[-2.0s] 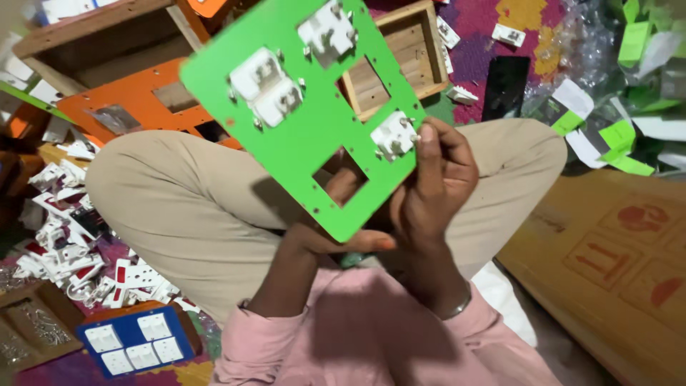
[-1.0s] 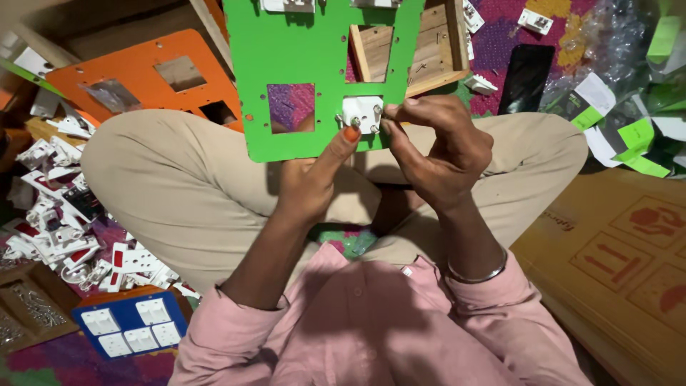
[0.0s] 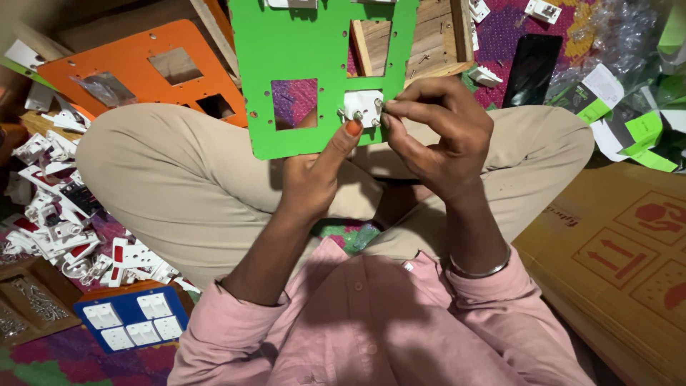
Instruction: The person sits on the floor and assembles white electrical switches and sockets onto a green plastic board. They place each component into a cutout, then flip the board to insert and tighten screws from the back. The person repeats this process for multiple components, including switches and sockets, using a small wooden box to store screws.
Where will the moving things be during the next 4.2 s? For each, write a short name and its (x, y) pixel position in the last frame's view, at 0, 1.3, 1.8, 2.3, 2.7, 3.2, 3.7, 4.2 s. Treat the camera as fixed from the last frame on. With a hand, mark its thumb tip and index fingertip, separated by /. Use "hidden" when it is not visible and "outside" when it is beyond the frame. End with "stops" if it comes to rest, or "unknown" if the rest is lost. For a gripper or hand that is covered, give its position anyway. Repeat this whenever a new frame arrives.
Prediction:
green plastic switchboard plate: (319, 48) (314, 43) (311, 43) (298, 48) (283, 40) (267, 39) (262, 39) (271, 38)
left hand: (353, 128)/(360, 115) (341, 125)/(342, 105) (339, 123)/(341, 107) (333, 125)/(331, 105) (325, 121)/(318, 94) (320, 122)/(313, 101) (319, 123)/(313, 111) (332, 121)/(324, 101)
right hand: (388, 116)/(392, 100) (374, 145)/(394, 101) (358, 153)/(384, 99) (347, 159)/(377, 97) (341, 163)/(384, 104) (328, 180)/(399, 103) (328, 186)/(393, 106) (343, 179)/(412, 95)

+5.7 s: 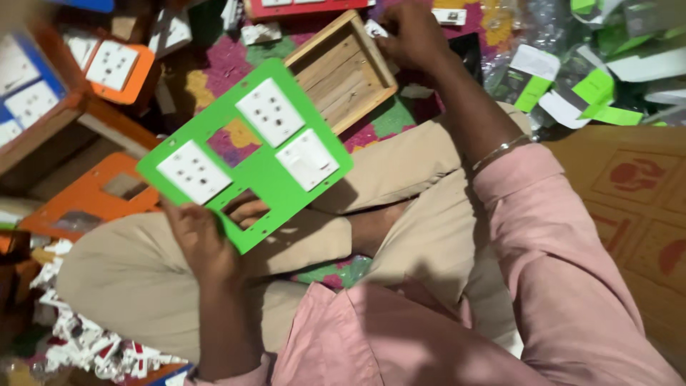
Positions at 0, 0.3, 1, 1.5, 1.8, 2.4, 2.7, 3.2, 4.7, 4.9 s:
green plastic switchboard plate: (249, 155) (284, 163) (321, 190) (317, 190) (322, 191) (309, 264) (311, 255) (303, 262) (295, 170) (294, 167)
white rocker switch: (376, 30) (364, 66) (317, 200) (309, 180) (311, 182) (348, 238) (349, 234) (334, 257) (315, 203) (321, 204)
left hand: (189, 206)/(178, 173) (228, 205)/(222, 169) (282, 236)/(267, 210) (275, 230)/(271, 200) (269, 233)/(268, 193) (289, 228)/(331, 188) (299, 220)/(338, 188) (308, 231)/(335, 224) (305, 232)/(307, 204) (299, 228)/(298, 199)

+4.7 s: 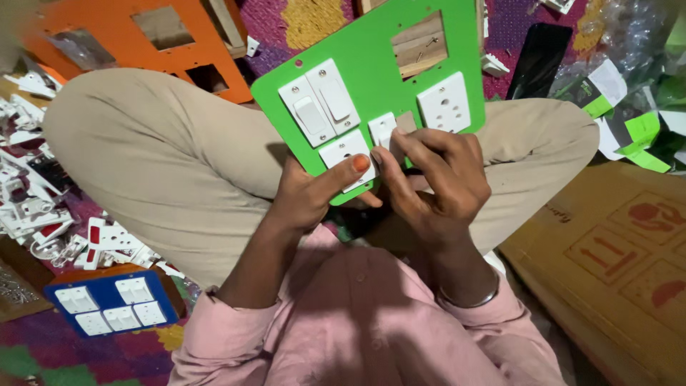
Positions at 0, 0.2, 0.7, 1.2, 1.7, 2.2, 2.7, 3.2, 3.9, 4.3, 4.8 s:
green plastic switchboard plate: (370, 91) (365, 89) (286, 71) (323, 79) (346, 89) (356, 89) (343, 96) (289, 78) (314, 84) (326, 88) (326, 92)
white rocker switch: (385, 134) (375, 140) (313, 118) (347, 125) (367, 135) (373, 138) (365, 138) (324, 119) (344, 120) (354, 127) (352, 128)
small metal screw: hidden hidden hidden hidden (363, 122) (368, 126) (334, 118) (306, 111) (330, 111) (337, 118) (342, 115)
small metal screw: hidden hidden hidden hidden hidden hidden hidden (425, 54) (455, 24) (423, 70) (369, 149)
left hand: (358, 162)/(363, 135) (348, 157)/(350, 127) (290, 138)/(277, 98) (323, 146)/(325, 122) (347, 154)/(348, 132) (355, 161)/(357, 141) (350, 165)/(349, 144) (305, 143)/(293, 112) (320, 149)/(319, 131) (323, 157)/(329, 135) (330, 152)/(336, 133)
right hand: (380, 154)/(398, 136) (420, 139)/(436, 127) (450, 10)/(460, 4) (450, 66)/(456, 59) (374, 119)/(378, 112) (376, 130)/(381, 118) (361, 129)/(385, 112) (431, 50)/(443, 44) (447, 37)/(462, 36) (405, 149)/(414, 135) (379, 161)/(378, 149)

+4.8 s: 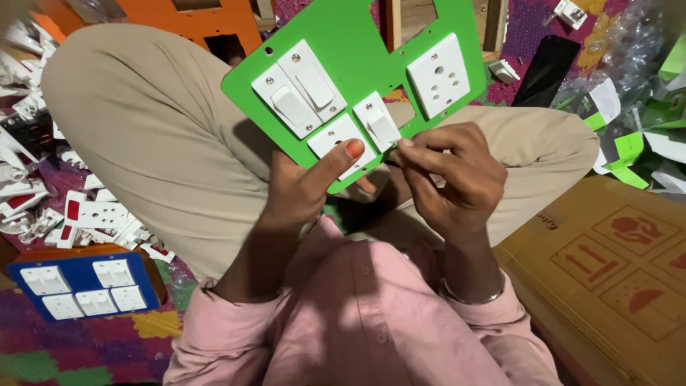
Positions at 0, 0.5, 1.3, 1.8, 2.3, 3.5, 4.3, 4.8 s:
green plastic switchboard plate: (356, 80) (345, 75) (410, 78) (424, 61) (361, 20) (385, 49) (388, 51) (391, 52)
white rocker switch: (377, 121) (371, 115) (421, 118) (434, 105) (343, 7) (354, 63) stops
left hand: (354, 144)/(359, 124) (349, 139)/(354, 119) (402, 173)/(428, 150) (404, 135)/(448, 130) (337, 46)/(319, 11) (340, 107)/(333, 70) (345, 106)/(340, 76) (338, 105)/(341, 75)
right hand: (401, 157)/(406, 145) (376, 162)/(391, 134) (542, 90)/(504, 99) (558, 66)/(514, 72) (500, 14)/(504, 10) (375, 100)/(391, 87) (378, 86)/(389, 70) (365, 116)/(398, 86)

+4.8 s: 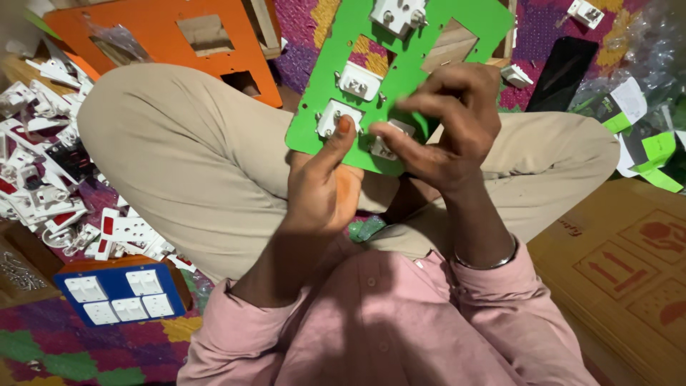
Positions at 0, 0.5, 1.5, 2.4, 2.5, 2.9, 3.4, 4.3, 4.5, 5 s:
green plastic switchboard plate: (391, 70) (393, 71) (303, 49) (394, 157) (387, 159) (387, 160) (383, 160) (383, 164) stops
white rocker switch: (359, 81) (358, 83) (278, 68) (395, 139) (398, 143) (403, 145) (401, 149) (404, 154) stops
left hand: (341, 123)/(345, 93) (340, 125)/(349, 105) (283, 111)/(264, 71) (360, 143)/(370, 125) (367, 142)/(377, 124) (379, 136)/(386, 123) (377, 144)/(386, 129) (376, 149)/(389, 136) (376, 146)/(391, 139) (372, 152)/(386, 145)
right hand: (368, 132)/(398, 104) (366, 146)/(399, 100) (499, 24)/(507, 18) (504, 113)/(518, 106) (465, 140)/(477, 131) (425, 136)/(426, 119) (420, 140)/(425, 121) (426, 166)/(432, 128) (417, 176)/(434, 134) (405, 186)/(423, 128)

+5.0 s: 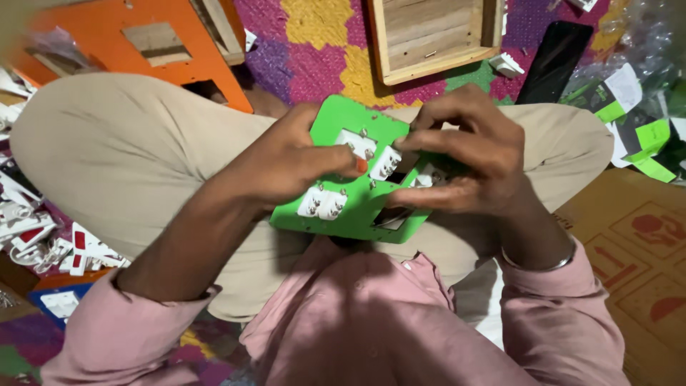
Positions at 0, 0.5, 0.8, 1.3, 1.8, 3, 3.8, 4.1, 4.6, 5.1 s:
green plastic switchboard plate: (362, 175) (363, 179) (419, 134) (368, 83) (269, 50) (282, 35) (318, 75) (316, 73) (318, 81) (351, 95)
white rocker switch: (386, 163) (386, 165) (386, 155) (385, 134) (282, 110) (299, 96) (339, 141) (332, 138) (335, 146) (340, 146)
white rocker switch: (504, 24) (504, 24) (504, 24) (504, 24) (504, 24) outside (430, 148) (373, 142) (365, 135) (371, 144)
left hand: (353, 160)/(368, 151) (356, 164)/(367, 153) (372, 189)/(414, 141) (338, 178)/(397, 178) (222, 154)/(226, 99) (267, 137)/(256, 100) (315, 179)/(316, 139) (309, 178)/(297, 135) (307, 180)/(298, 138) (341, 191)/(347, 152)
right hand: (389, 197)/(405, 137) (386, 204)/(411, 146) (541, 135)/(523, 110) (466, 130)/(448, 117) (381, 133)/(369, 101) outside (424, 187)/(462, 174) (358, 174)/(390, 179) (376, 193)/(416, 164) (474, 106)/(455, 101)

